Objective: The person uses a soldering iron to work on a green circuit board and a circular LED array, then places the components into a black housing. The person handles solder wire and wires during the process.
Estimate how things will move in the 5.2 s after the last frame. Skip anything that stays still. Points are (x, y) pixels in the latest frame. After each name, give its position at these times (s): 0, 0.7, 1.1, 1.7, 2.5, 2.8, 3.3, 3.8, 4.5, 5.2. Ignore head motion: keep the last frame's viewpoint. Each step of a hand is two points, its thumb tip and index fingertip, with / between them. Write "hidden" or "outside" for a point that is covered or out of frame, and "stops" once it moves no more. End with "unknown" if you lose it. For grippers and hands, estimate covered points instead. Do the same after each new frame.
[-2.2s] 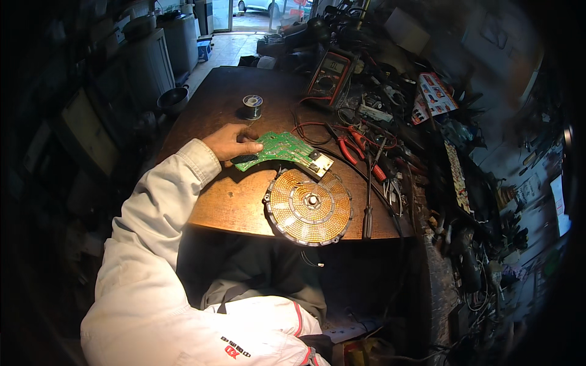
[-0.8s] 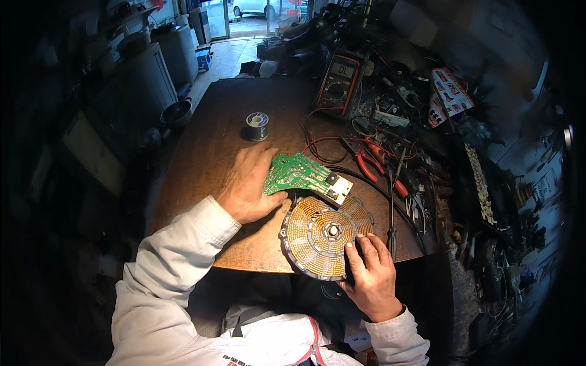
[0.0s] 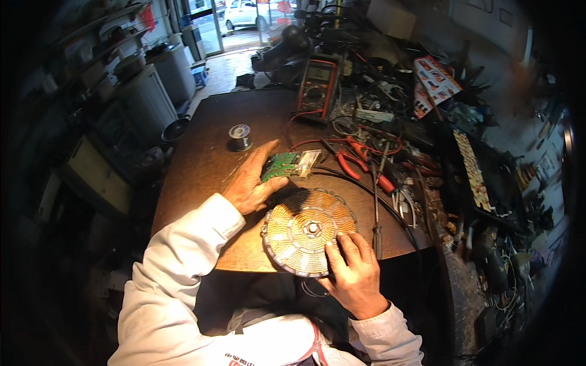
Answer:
green and yellow circuit board with heat sink: (289, 166) (247, 145) (265, 153) (240, 151) (228, 198) (241, 208) (243, 203) (244, 175) stops
round copper induction coil: (310, 230) (292, 225) (277, 232) (261, 227) (257, 257) (245, 267) (264, 260) (279, 218) stops
spool of solder wire: (240, 137) (240, 137) (240, 137) (240, 137) (240, 137) (240, 137) (240, 137) (240, 137) (185, 89) (290, 283)
left hand: (285, 183)/(273, 143) (239, 152)/(246, 135) (234, 149)/(237, 134) (216, 136)/(244, 134) (205, 201)/(201, 192) (218, 216)/(212, 205) (218, 238)/(213, 212) (227, 209)/(219, 185) (203, 90)/(186, 82) (288, 302)/(303, 251)
right hand: (319, 273)/(331, 244) (294, 266)/(311, 240) (265, 264)/(274, 246) (246, 259)/(248, 244) (245, 292)/(244, 277) (219, 293)/(219, 279) (247, 293)/(243, 279) (269, 264)/(267, 240) (268, 264)/(274, 237) (288, 307)/(301, 251)

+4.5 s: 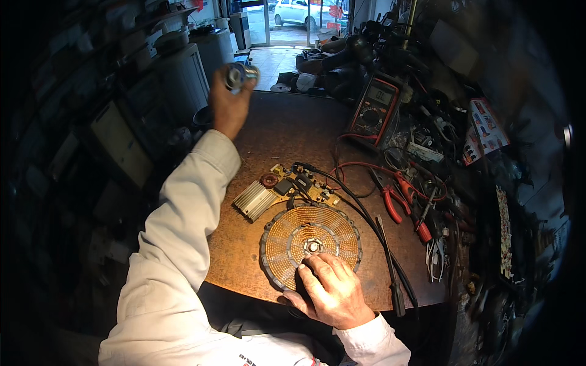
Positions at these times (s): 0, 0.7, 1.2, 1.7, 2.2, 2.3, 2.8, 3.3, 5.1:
spool of solder wire: (240, 77) (315, 326) (350, 354) (383, 330) (379, 327) (382, 327) (388, 346) (492, 341) hidden
left hand: (260, 83)/(241, 69) (310, 344)/(338, 294) (290, 358)/(322, 335) (349, 334)/(353, 324) (336, 325)/(343, 320) (329, 330)/(337, 326) (361, 337)/(365, 325) (372, 347)/(377, 343) (291, 289)/(291, 284)
right hand: (291, 291)/(306, 267) (303, 342)/(337, 295) (330, 358)/(351, 333) (354, 323)/(377, 306) (356, 336)/(380, 325) (357, 335)/(380, 327) (370, 357)/(385, 337) (481, 354)/(490, 352) (533, 286)/(531, 283)

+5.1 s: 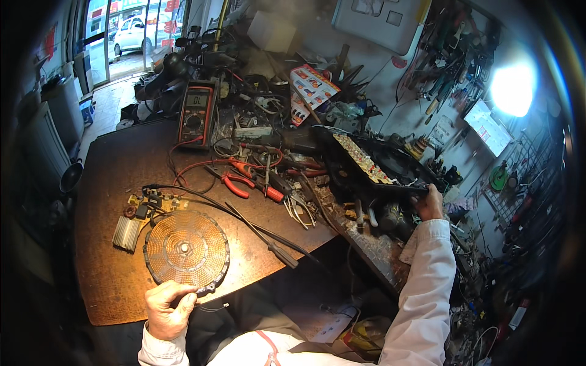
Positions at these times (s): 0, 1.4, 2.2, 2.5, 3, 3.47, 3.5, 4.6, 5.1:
green and yellow circuit board with heat sink: (144, 210) (144, 210) (144, 210) (144, 210) (215, 189) (211, 208) (211, 211) (244, 257) (226, 229)
round copper induction coil: (186, 251) hidden (270, 228) (272, 226) (276, 225) (277, 223) (277, 222) (263, 196) (272, 194)
black cooker housing with yellow control panel: (380, 163) (141, 215) (105, 223) (107, 216) (120, 203) (121, 202) (121, 202) (131, 213) (125, 218)
left hand: (193, 294)/(191, 290) (83, 277)/(97, 261) (52, 280)/(59, 263) (53, 273)/(62, 256) (68, 257)/(77, 240) (71, 257)/(79, 240) (72, 257)/(79, 240) (91, 260)/(93, 243) (93, 272)/(91, 249)
right hand: (427, 183)/(422, 182) (235, 181)/(225, 197) (275, 273)/(277, 239) (270, 276)/(274, 241) (186, 231)/(216, 211) (210, 255)/(215, 220) (215, 261)/(215, 223) (273, 268)/(273, 249) (228, 249)/(244, 220)

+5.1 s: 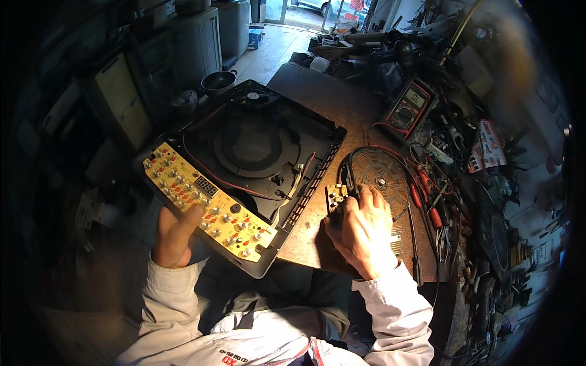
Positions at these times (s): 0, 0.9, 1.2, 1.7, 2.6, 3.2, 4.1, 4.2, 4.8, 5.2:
green and yellow circuit board with heat sink: (339, 203) (360, 222) (357, 231) (367, 248) (367, 248) (366, 242) (370, 256) (366, 256) (369, 247) (367, 245)
round copper induction coil: (378, 181) (378, 181) (378, 181) (381, 186) (381, 189) (389, 185) (396, 174) (392, 175) (396, 181) (390, 178)
black cooker housing with yellow control panel: (245, 167) (238, 175) (238, 175) (247, 175) (250, 172) (247, 173) (264, 184) (269, 189) (299, 178) (299, 178)
left hand: (197, 209)/(196, 185) (147, 184)/(148, 166) (147, 186)/(152, 166) (152, 189)/(159, 168) (153, 181)/(161, 172) (145, 167)/(164, 165) (163, 161)/(185, 164) (174, 158)/(196, 164) (227, 151)/(220, 130) (328, 225)/(330, 212)
right hand: (331, 220)/(354, 200) (359, 239)/(371, 212) (357, 239)/(374, 211) (399, 193)/(417, 202) (414, 186)/(412, 196) (426, 189)/(417, 188) (436, 184)/(424, 180) (431, 182)/(420, 179) (432, 189)/(420, 186) (427, 187)/(416, 184)

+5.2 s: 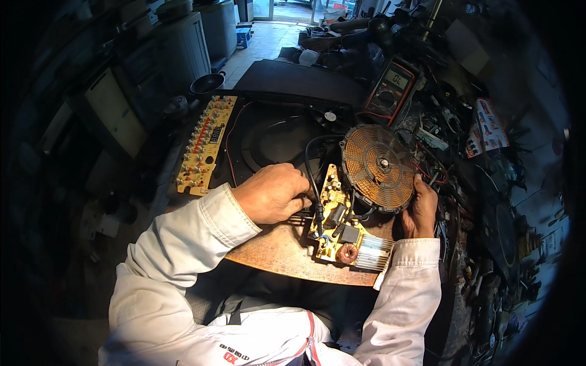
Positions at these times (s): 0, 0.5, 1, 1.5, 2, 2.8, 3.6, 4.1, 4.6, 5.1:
green and yellow circuit board with heat sink: (344, 229) (349, 229) (356, 201) (329, 187) (335, 192) (314, 193) (312, 185) (313, 194) stops
round copper induction coil: (380, 167) (379, 155) (343, 116) (285, 110) (299, 114) (306, 108) (331, 103) (335, 87) (338, 133) (346, 141)
black power cord: (309, 148) (319, 162) (311, 165) (279, 177) (287, 181) (261, 154) (259, 110) (382, 133) (315, 110) (315, 110)
white ribbon cable with connector: (211, 196) (211, 196) (211, 196) (211, 196) (211, 196) (211, 196) (211, 196) (221, 188) (232, 179) (246, 169)
left hand: (303, 206)/(306, 193) (316, 175)/(322, 169) (312, 167)/(309, 177) (281, 179)/(283, 187) (288, 190)/(293, 189) (249, 149)/(259, 146) (265, 94)/(265, 83) (381, 176)/(396, 117) (274, 187)/(276, 172) (268, 177)/(269, 166)
right hand: (419, 174)/(407, 171) (423, 156)/(410, 155) (387, 85)/(378, 95) (318, 58)/(312, 66) (332, 65)/(324, 73) (350, 82)/(339, 88) (387, 93)/(376, 93) (371, 104)/(367, 108) (377, 130)/(377, 124) (295, 207)/(325, 176)

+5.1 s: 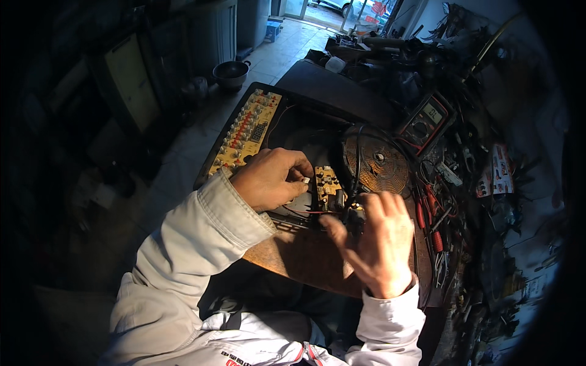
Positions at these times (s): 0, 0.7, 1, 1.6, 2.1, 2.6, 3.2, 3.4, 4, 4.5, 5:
green and yellow circuit board with heat sink: (333, 195) (346, 210) (343, 208) (352, 205) (333, 207) (318, 209) (303, 200) (314, 197) (323, 193) (317, 195) (315, 195)
round copper induction coil: (376, 161) (376, 161) (375, 162) (361, 137) (321, 149) stops
white ribbon cable with connector: (305, 181) (308, 211) (308, 211) (308, 211) (308, 211) hidden hidden hidden hidden (311, 209) (308, 194)
left hand: (304, 185)/(305, 174) (339, 141)/(326, 140) (351, 136)/(346, 140) (329, 122)/(333, 120) (295, 157)/(294, 144) (276, 208)/(285, 198) (283, 212)/(292, 196) (284, 210)/(297, 194) (305, 206)/(301, 192) (302, 206)/(307, 193) (296, 196)/(302, 188)
right hand: (331, 222)/(366, 197) (385, 200)/(397, 211) (389, 198)/(397, 212) (396, 163)/(399, 169) (366, 147)/(378, 145) (352, 219)/(361, 186) (310, 218)/(317, 187) (316, 218)/(321, 182) (322, 210)/(327, 179) (319, 213)/(324, 178) (317, 212)/(323, 184)

